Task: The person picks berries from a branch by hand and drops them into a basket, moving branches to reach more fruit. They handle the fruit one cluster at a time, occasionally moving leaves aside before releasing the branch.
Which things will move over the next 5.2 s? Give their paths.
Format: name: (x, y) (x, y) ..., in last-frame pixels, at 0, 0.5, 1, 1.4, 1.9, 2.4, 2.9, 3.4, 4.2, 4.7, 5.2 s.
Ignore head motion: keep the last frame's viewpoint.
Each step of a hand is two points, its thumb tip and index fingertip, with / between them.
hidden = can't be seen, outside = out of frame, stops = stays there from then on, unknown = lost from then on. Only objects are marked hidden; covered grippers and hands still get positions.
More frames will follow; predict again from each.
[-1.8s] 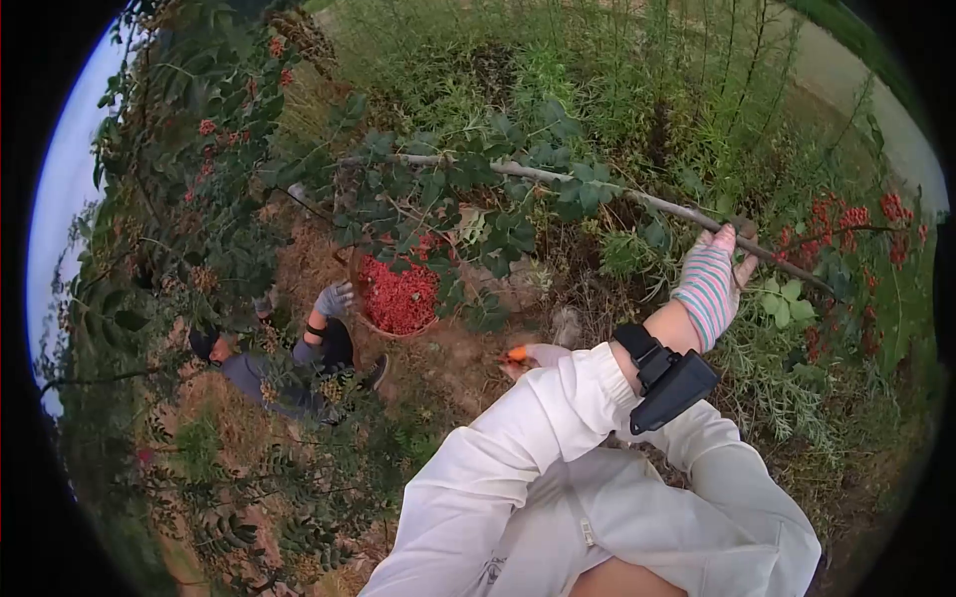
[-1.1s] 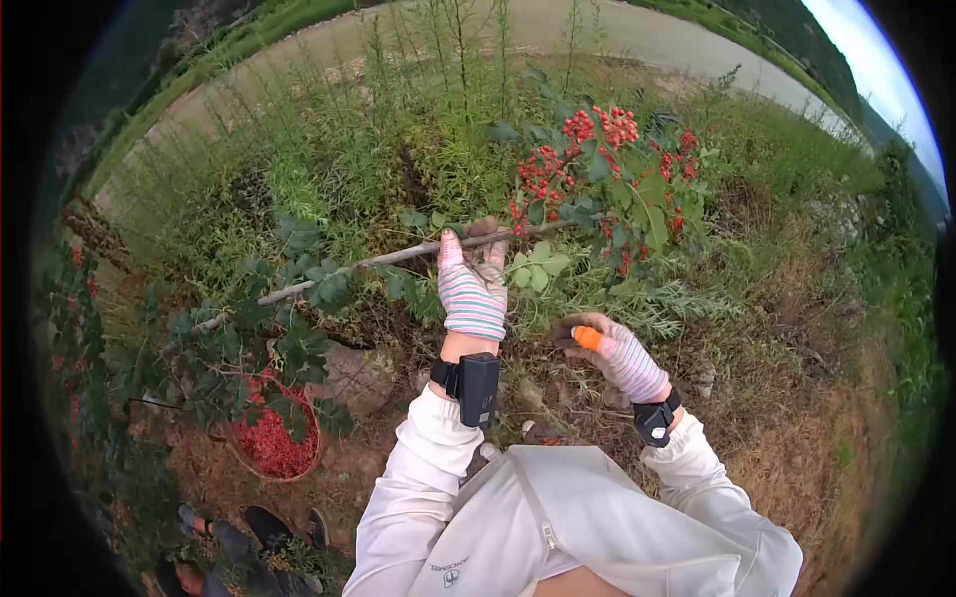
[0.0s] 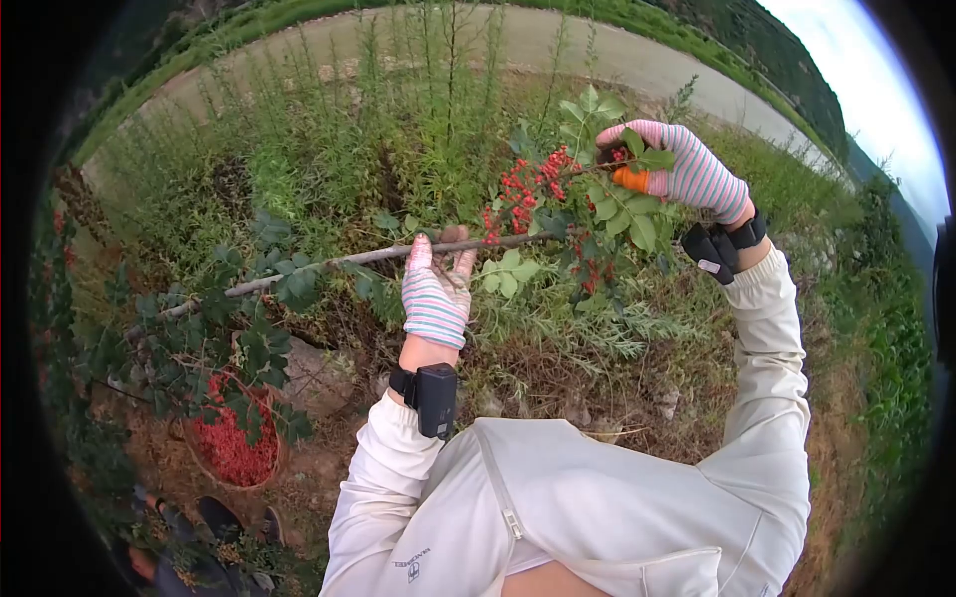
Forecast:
long leafy branch with red berries: (382, 254) (382, 259) (381, 255) (384, 254) (385, 254) (361, 255) (366, 257) (356, 254) (382, 258) stops
red berry cluster with leaves: (618, 155) (607, 157) (602, 161) (607, 158) (652, 113) (473, 356) (504, 343) hidden hidden hidden hidden
handful of red berries: (557, 161) (557, 161) (557, 161) (557, 161) (557, 161) (557, 161) (557, 161) (557, 161) (557, 161) (533, 189) (529, 182)
left hand: (419, 236)/(432, 236) (417, 243)/(431, 241) (417, 241)/(428, 237) (418, 238)/(429, 236) (420, 239)/(428, 239) (424, 244)/(447, 229) (428, 243)/(427, 252) (434, 239)/(436, 237) (422, 241)/(431, 258) (430, 250)/(442, 245) (427, 244)/(437, 253)
right hand: (631, 180)/(605, 146) (621, 173)/(600, 157) (627, 173)/(586, 155) (621, 174)/(592, 153) (661, 119)/(664, 106) (484, 329)/(457, 347) (518, 316)/(499, 319) (304, 448)/(300, 450) (563, 225)/(552, 196) (544, 200)/(534, 158) (540, 196)/(532, 162)

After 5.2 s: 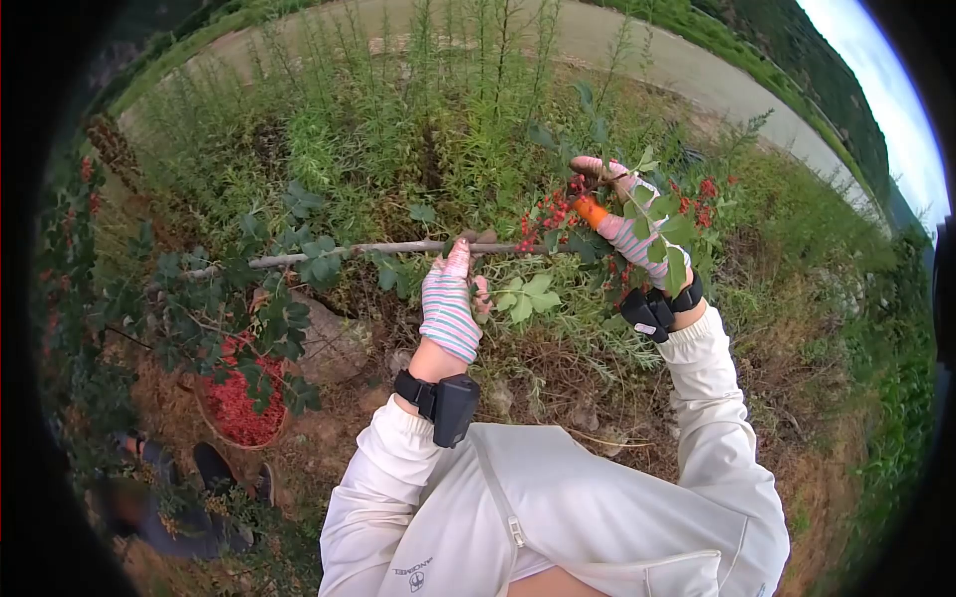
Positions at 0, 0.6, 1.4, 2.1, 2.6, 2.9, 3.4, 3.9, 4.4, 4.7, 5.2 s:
long leafy branch with red berries: (411, 246) (415, 240) (415, 240) (414, 243) (414, 246) (410, 248) (411, 248) (389, 246) (405, 252) stops
handful of red berries: (574, 188) (576, 175) (618, 237) (585, 235) (590, 208) (591, 208) hidden hidden hidden hidden hidden
left hand: (459, 235)/(468, 245) (460, 229)/(470, 236) (458, 230)/(461, 247) (459, 234)/(464, 250) (455, 237)/(462, 255) (451, 236)/(463, 248) (455, 238)/(461, 260) (461, 239)/(466, 246) (458, 245)/(465, 258) stops
right hand: (583, 203)/(580, 165) (566, 195)/(586, 166) (656, 234)/(634, 216) (596, 212)/(588, 192) (623, 180)/(591, 181) (619, 192)/(586, 182) (598, 244)/(571, 238) (356, 404)/(348, 412) (463, 378)/(446, 375) (615, 247)/(597, 223) (600, 238)/(594, 191)

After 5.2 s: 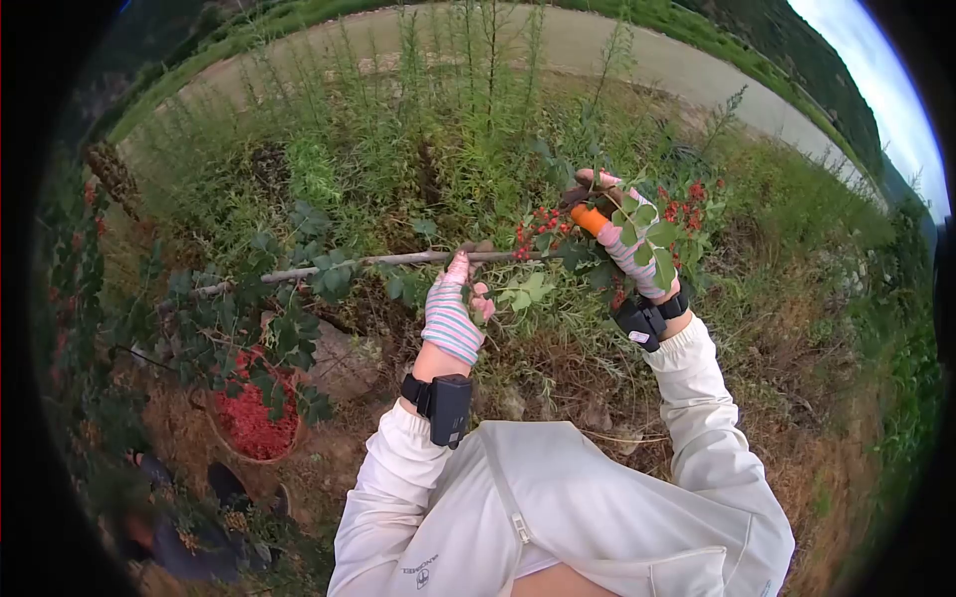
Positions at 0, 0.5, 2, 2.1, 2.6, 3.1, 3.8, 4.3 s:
small red berry cluster: (521, 242) (521, 242) (526, 240) (527, 239) (535, 247) (534, 258) (525, 228) hidden
left hand: (460, 251)/(467, 266) (456, 247)/(466, 255) (458, 250)/(465, 258) (458, 246)/(465, 255) (460, 254)/(468, 258) (459, 257)/(469, 261) (463, 241)/(471, 243) (455, 239)/(465, 247)
right hand: (589, 224)/(580, 182) (623, 267)/(600, 233) (533, 266)/(535, 241) (538, 265)/(535, 241) (547, 279)/(541, 246) (531, 287)/(539, 256) (524, 247)/(533, 228) (564, 268)/(565, 253)

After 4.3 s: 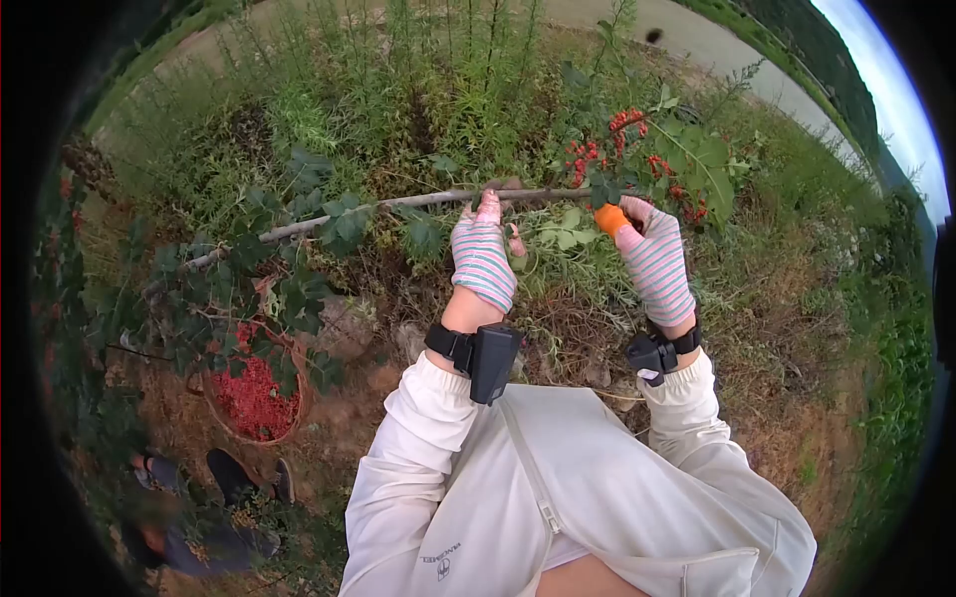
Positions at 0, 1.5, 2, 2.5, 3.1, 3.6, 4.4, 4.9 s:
long leafy branch with red berries: (438, 197) (412, 193) (426, 192) (438, 212) (441, 211) (442, 214) (446, 216) (443, 209)
red berry cluster: (584, 158) (584, 158) (584, 158) (584, 158) (584, 158) (592, 171) (596, 185) (581, 172)
left hand: (486, 187)/(492, 196) (528, 203)/(502, 174) (488, 179)/(498, 187) (486, 201)/(487, 209) (487, 204)/(487, 206) (486, 207)/(488, 216) (491, 210)/(494, 213) (488, 207)/(488, 206)
right hand: (614, 222)/(609, 205) (385, 368)/(382, 381) (375, 351)/(365, 358) (660, 215)/(643, 195) (635, 189)/(605, 171) (601, 197)/(599, 170) (608, 221)/(613, 183) (605, 196)/(583, 183)

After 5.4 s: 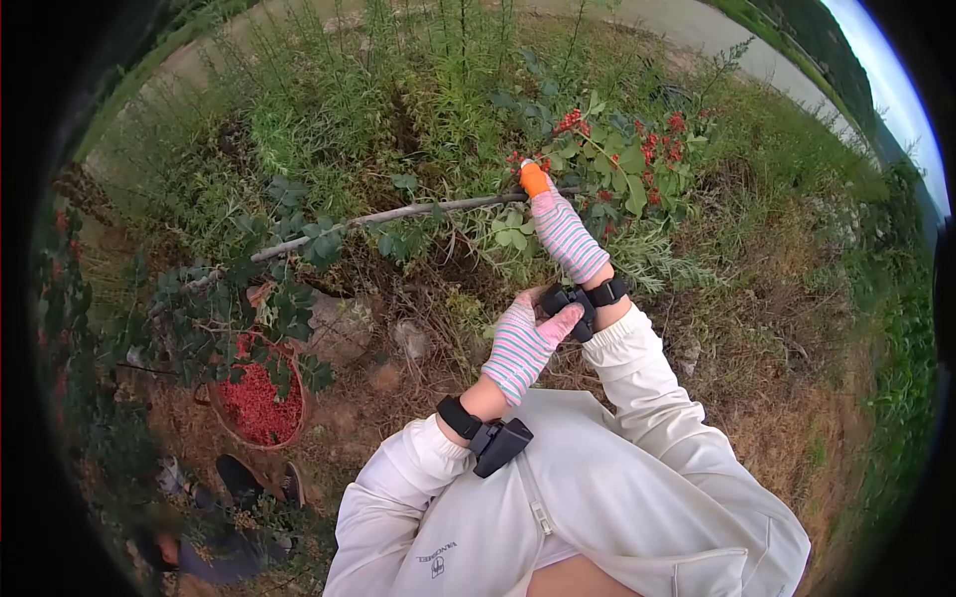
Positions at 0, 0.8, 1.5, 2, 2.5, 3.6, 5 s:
long leafy branch with red berries: (418, 209) (400, 213) (402, 212) (389, 219) (382, 225) (376, 229) (384, 230)
red berry cluster: (529, 164) (541, 176) (541, 176) (541, 176) (541, 176) (526, 180) (524, 189)
left hand: (576, 313)/(550, 287) (553, 209)/(504, 147) (548, 173)/(515, 148) (510, 188)/(488, 157) (486, 182)/(481, 202) (520, 219)/(494, 192) (510, 229)/(501, 221)
right hand: (530, 190)/(529, 170) (517, 195)/(506, 183) (516, 204)/(497, 193) (496, 245)/(518, 190) (497, 255)/(524, 206) (559, 195)/(546, 178) (565, 180)/(530, 178)

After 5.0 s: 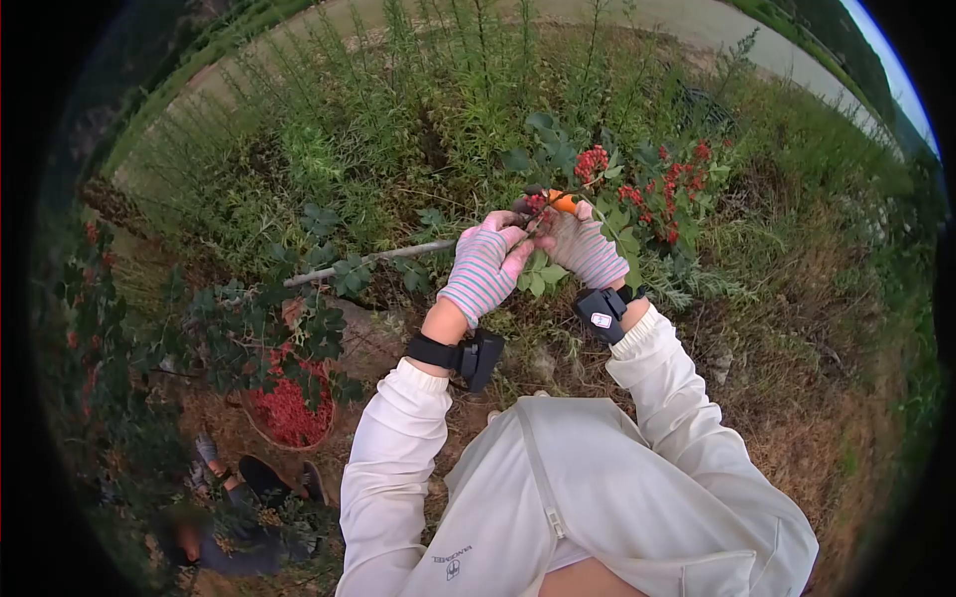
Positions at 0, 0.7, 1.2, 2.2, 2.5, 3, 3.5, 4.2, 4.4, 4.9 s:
long leafy branch with red berries: (406, 251) (408, 245) (407, 244) (389, 249) (396, 248) (441, 248) (679, 219) (551, 305) (536, 306) (537, 277)
left hand: (525, 247)/(517, 240) (519, 235)/(511, 230) (524, 243)/(519, 237) (525, 243)/(514, 231) (521, 242)/(511, 233) (534, 228)/(515, 200) (611, 199)/(603, 161) (593, 333)/(593, 297) (576, 326)/(571, 298) (608, 319)/(592, 283)
right hand: (578, 197)/(545, 196) (576, 233)/(553, 205) (540, 225)/(549, 193) (422, 412)/(415, 411) (353, 412)/(348, 412) (657, 250)/(659, 226) (812, 253)/(783, 211) (742, 305)/(718, 286) (736, 314)/(716, 301) (706, 309)/(695, 284)

